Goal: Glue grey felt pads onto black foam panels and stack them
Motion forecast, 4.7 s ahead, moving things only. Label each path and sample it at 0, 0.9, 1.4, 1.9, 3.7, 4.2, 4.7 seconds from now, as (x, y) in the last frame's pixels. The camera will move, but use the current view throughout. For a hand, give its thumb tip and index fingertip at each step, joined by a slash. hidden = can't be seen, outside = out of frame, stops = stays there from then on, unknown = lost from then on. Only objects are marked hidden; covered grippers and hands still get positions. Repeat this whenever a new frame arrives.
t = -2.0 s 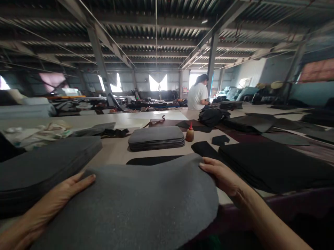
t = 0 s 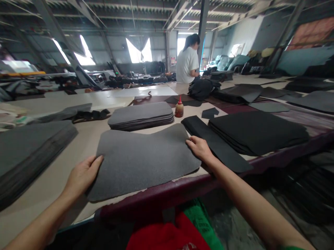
left hand: (102, 157)/(102, 161) (104, 157)/(104, 161) (104, 157)/(105, 160) (100, 157)/(100, 154) (108, 158)/(107, 163) stops

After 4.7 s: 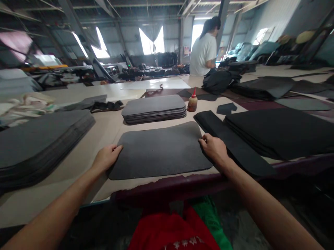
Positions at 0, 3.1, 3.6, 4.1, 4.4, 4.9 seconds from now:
left hand: (122, 146)/(120, 153) (144, 146)/(137, 138) (149, 149)/(148, 137) (136, 135)/(133, 129) (157, 161)/(161, 146) (154, 157)/(157, 154)
right hand: (200, 139)/(203, 141) (198, 143)/(200, 147) unknown

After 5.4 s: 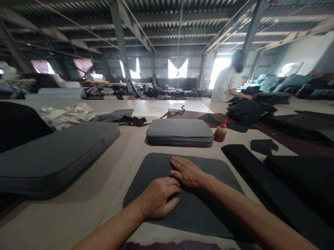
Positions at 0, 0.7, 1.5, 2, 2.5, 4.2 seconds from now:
grey felt pad: (185, 192) (185, 192) (185, 192) (185, 192) (185, 192) (178, 108)
left hand: (177, 200)/(182, 196) (180, 197)/(183, 183) (170, 193)/(173, 175) (137, 179)/(142, 166) (157, 168)/(155, 157) (133, 94)/(135, 99)
right hand: (171, 172)/(171, 161) (212, 183)/(214, 169) (212, 229)/(207, 194) (218, 193)/(219, 174) (205, 164)/(215, 156) unknown

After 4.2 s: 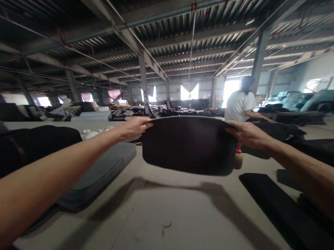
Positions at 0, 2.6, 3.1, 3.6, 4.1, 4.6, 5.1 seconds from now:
grey felt pad: (188, 139) (191, 152) stops
black foam panel: outside outside outside outside (198, 226) (198, 229) (203, 225)

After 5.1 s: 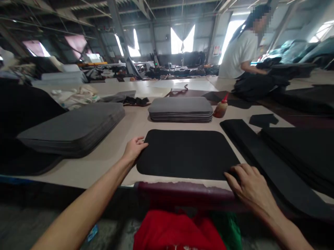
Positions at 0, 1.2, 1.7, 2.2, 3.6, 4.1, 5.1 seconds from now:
glue bottle with red nozzle: (221, 109) (221, 109) (214, 110) (205, 112) (155, 156) (155, 149) (165, 124)
right hand: (227, 174)/(230, 173) (225, 115)/(228, 111) unknown

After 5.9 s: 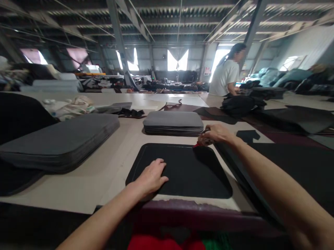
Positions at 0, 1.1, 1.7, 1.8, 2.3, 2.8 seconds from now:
glue bottle with red nozzle: (206, 139) (243, 169) (259, 196) (258, 196) (231, 190) (179, 180)
left hand: (167, 178)/(167, 165) (168, 179)/(161, 156) (168, 179)/(161, 156) (168, 178)/(161, 156) (159, 164)/(161, 155) (149, 158)/(159, 152)
right hand: (205, 135)/(207, 133) (250, 165)/(249, 161) (268, 193)/(264, 185) (266, 192)/(261, 184) (237, 185)/(234, 179) (184, 176)/(182, 171)

